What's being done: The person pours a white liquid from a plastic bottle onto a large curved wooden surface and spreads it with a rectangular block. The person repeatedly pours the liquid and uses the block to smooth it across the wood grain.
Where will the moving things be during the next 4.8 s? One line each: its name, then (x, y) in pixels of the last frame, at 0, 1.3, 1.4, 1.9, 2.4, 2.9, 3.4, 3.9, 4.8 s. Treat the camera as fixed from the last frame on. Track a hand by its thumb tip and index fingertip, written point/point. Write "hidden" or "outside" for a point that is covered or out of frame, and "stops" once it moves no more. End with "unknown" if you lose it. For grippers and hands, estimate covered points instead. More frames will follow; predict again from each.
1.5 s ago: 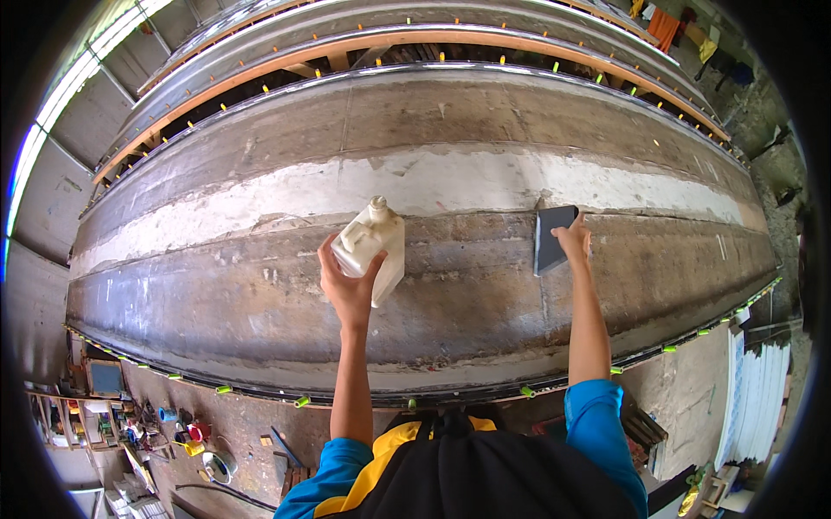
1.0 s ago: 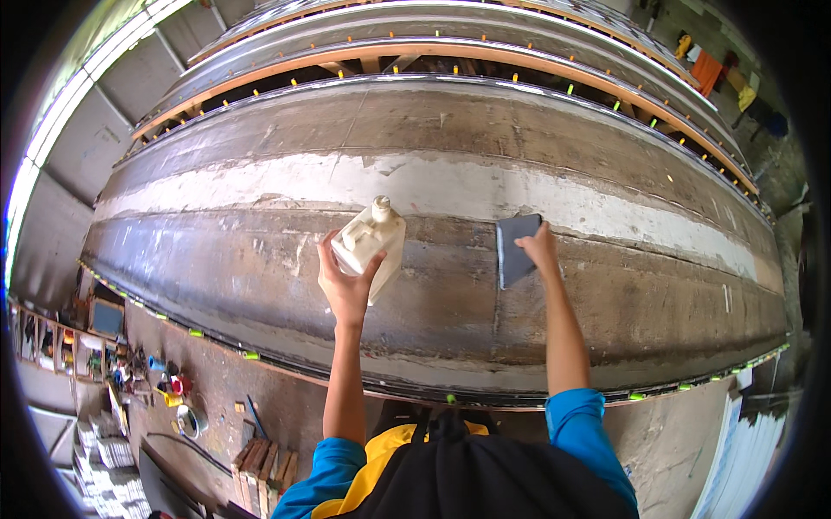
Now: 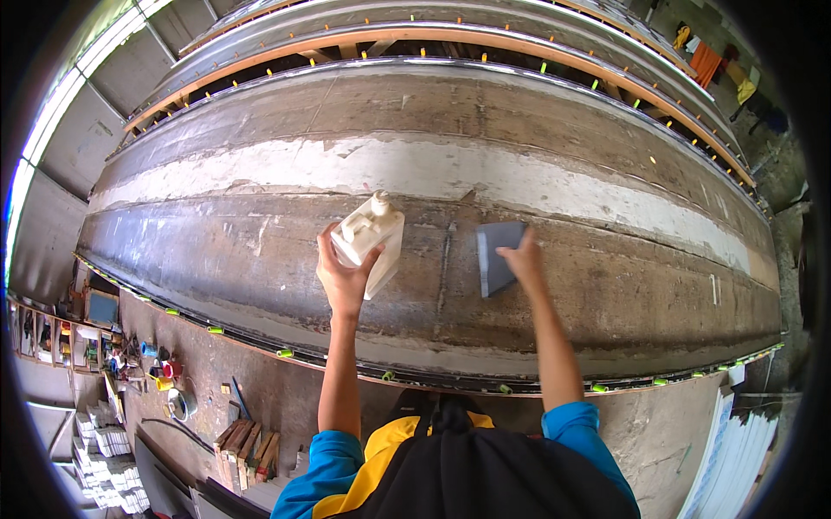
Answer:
white plastic bottle: (370, 241) (386, 224) (389, 222) (387, 227) (343, 274) (322, 314) (332, 315) (400, 304) (425, 292)
dark gray rectangular block: (500, 256) (496, 237) (475, 231) (489, 260) (469, 267) (476, 289) (484, 303) (518, 307) (577, 329)
left hand: (378, 245)/(342, 224) (397, 234)/(361, 202) (398, 233)/(362, 201) (396, 237)/(362, 205) (353, 278)/(311, 257) (334, 317)/(287, 303) (346, 318)/(301, 302) (406, 320)/(375, 287) (452, 308)/(483, 288)
right hand: (502, 249)/(535, 228) (497, 231)/(522, 212) (477, 225)/(504, 204) (492, 254)/(528, 239) (471, 261)/(501, 248) (470, 281)/(508, 261) (475, 296)/(510, 270) (516, 302)/(549, 279) (580, 329)/(600, 320)

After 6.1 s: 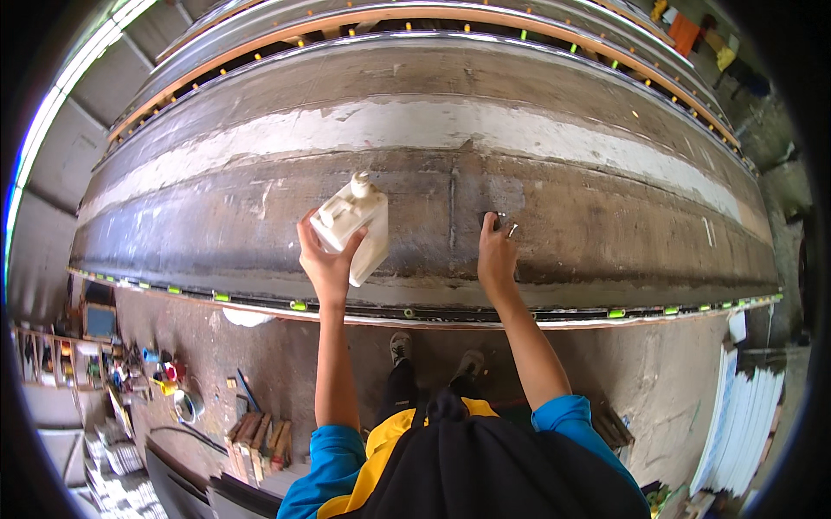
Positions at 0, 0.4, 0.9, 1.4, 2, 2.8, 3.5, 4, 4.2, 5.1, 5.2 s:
white plastic bottle: (353, 224) (341, 205) (327, 204) (319, 209) (344, 210) (346, 214) (340, 215) (372, 222) (385, 222) (400, 231) (399, 223)
dark gray rectangular block: (496, 224) (482, 239) (431, 228) (465, 231) (465, 266) (473, 240) (445, 222) (489, 231) (480, 234) (536, 241) (489, 221)
left hand: (363, 228)/(321, 209) (347, 214)/(314, 188) (334, 210)/(301, 188) (327, 217)/(292, 193) (348, 219)/(315, 192) (353, 224)/(320, 195) (347, 224)/(312, 195) (380, 234)/(342, 203) (394, 232)/(353, 204) (413, 237)/(366, 222) (411, 229)/(367, 213)
right hand: (494, 237)/(496, 213) (480, 241)/(508, 206) (437, 247)/(441, 218) (477, 252)/(475, 222) (496, 281)/(482, 264) (496, 250)/(484, 237) (446, 215)/(484, 202) (486, 229)/(516, 213) (481, 229)/(507, 208) (534, 230)/(554, 211) (490, 217)/(512, 199)

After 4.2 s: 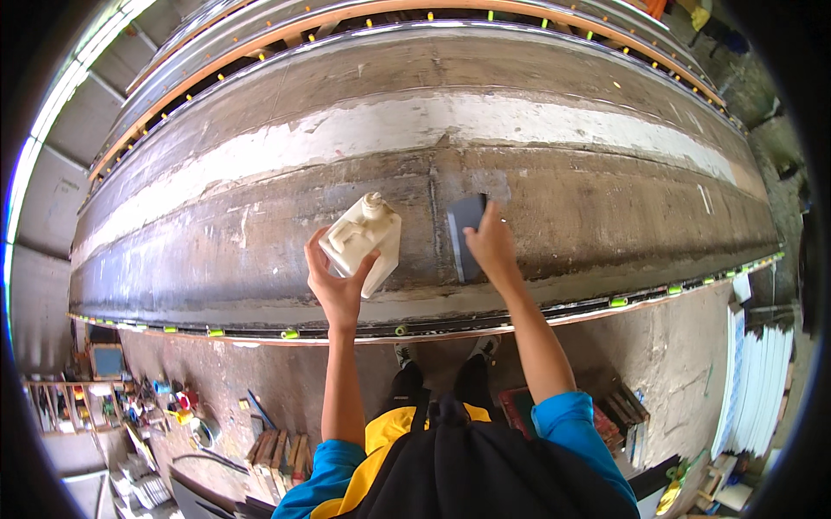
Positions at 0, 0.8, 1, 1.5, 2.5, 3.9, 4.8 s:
white plastic bottle: (364, 241) (380, 248) (378, 239) (358, 239) (352, 210) (384, 164) (388, 135)
dark gray rectangular block: (469, 235) (529, 235) (477, 220) (534, 217) (486, 179) (533, 185) (488, 163)
left hand: (375, 250)/(328, 227) (395, 253)/(343, 243) (392, 244)/(343, 233) (373, 244)/(326, 234) (364, 216)/(316, 205) (423, 166)/(437, 136) (398, 139)/(372, 105)
right hand: (469, 229)/(495, 204) (525, 224)/(545, 200) (477, 216)/(498, 193) (533, 211)/(559, 190) (485, 172)/(509, 153) (537, 181)/(560, 177) (494, 179)/(499, 151)

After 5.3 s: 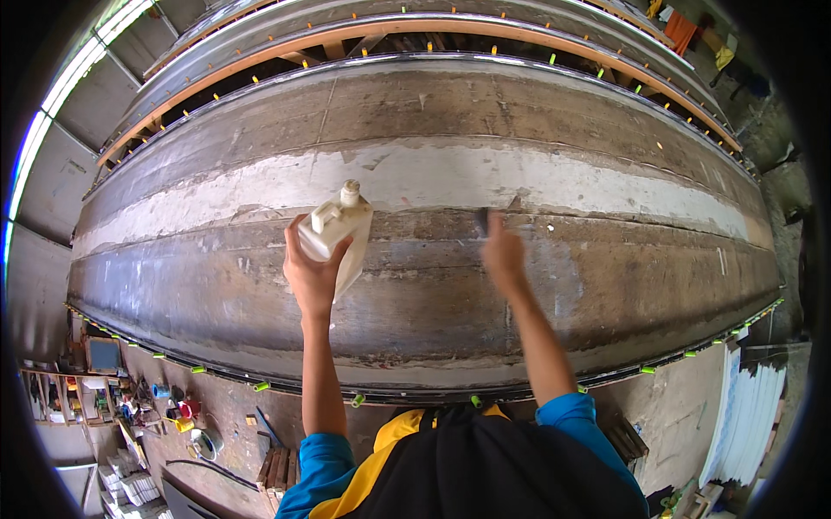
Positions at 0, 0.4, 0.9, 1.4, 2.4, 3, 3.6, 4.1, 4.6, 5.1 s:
white plastic bottle: (338, 234) (332, 236) (322, 243) (301, 256) (296, 272) (309, 278) (430, 262) (492, 263) (468, 263) (475, 228)
dark gray rectangular block: (484, 223) (465, 221) (452, 237) (416, 221) (454, 221) (516, 231) (554, 237) (559, 211) (584, 235) (586, 239)
left hand: (349, 238)/(307, 217) (342, 241)/(302, 224) (332, 247)/(292, 231) (311, 262)/(270, 253) (305, 273)/(265, 267) (322, 283)/(279, 272) (442, 267)/(398, 249) (501, 268)/(461, 254) (479, 268)/(437, 249) (486, 237)/(446, 212)
right hand: (489, 233)/(495, 211) (470, 235)/(478, 217) (458, 230)/(469, 205) (428, 226)/(428, 208) (458, 223)/(465, 197) (518, 222)/(531, 204) (559, 230)/(569, 209) (567, 227)/(566, 205) (585, 234)/(595, 213) (592, 236)/(605, 217)

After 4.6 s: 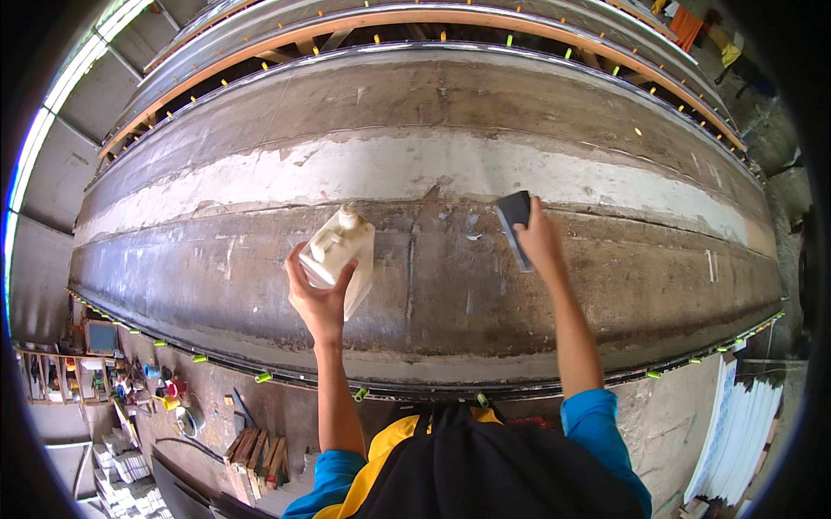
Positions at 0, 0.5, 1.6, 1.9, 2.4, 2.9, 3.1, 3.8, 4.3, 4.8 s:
white plastic bottle: (339, 256) (351, 221) (360, 221) (373, 224) (378, 242) (365, 244) (365, 243) (329, 256) (366, 247) (372, 267)
dark gray rectangular block: (517, 227) (519, 232) (538, 240) (496, 229) (525, 245) (508, 270) (517, 241) (485, 228) (502, 263) (520, 293)
left hand: (353, 261)/(307, 242) (363, 230)/(322, 206) (372, 232)/(331, 206) (386, 235)/(344, 209) (390, 248)/(347, 224) (375, 251)/(330, 229) (376, 252)/(331, 228) (342, 264)/(300, 244) (376, 259)/(336, 230) (382, 281)/(340, 246)
right hand: (517, 226)/(532, 202) (525, 229)/(545, 206) (540, 233)/(569, 217) (503, 222)/(526, 200) (523, 252)/(518, 239) (515, 277)/(502, 265) (530, 255)/(520, 238) (486, 218)/(518, 195) (511, 258)/(542, 238) (515, 287)/(546, 269)

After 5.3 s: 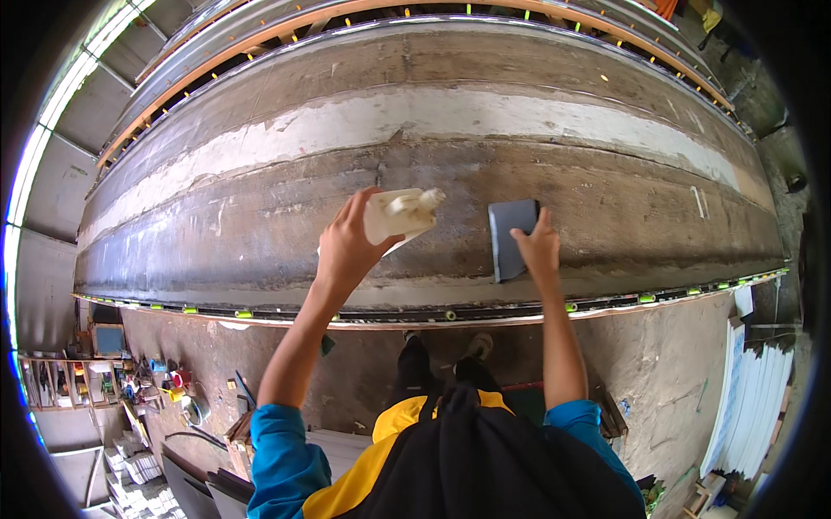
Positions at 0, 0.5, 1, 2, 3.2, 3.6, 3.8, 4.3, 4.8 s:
white plastic bottle: (396, 217) (419, 239) (448, 184) (364, 173) (339, 188) (348, 202) (350, 211) (357, 227) (369, 216)
dark gray rectangular block: (513, 237) (572, 252) (586, 237) (462, 165) (486, 159) (473, 174) (463, 166) (478, 182) (495, 207)
left hand: (399, 237)/(377, 191) (453, 249)/(476, 224) (480, 198)/(501, 171) (375, 176)/(336, 155) (347, 197)/(308, 186) (357, 210)/(315, 202) (359, 218)/(318, 211) (372, 235)/(328, 227) (383, 224)/(338, 212)
right hand: (515, 229)/(546, 206) (576, 246)/(601, 231) (590, 236)/(610, 225) (470, 179)/(469, 161) (510, 171)/(491, 153) (489, 185)/(468, 171) (481, 172)/(458, 160) (487, 179)/(469, 170) (505, 206)/(488, 195)

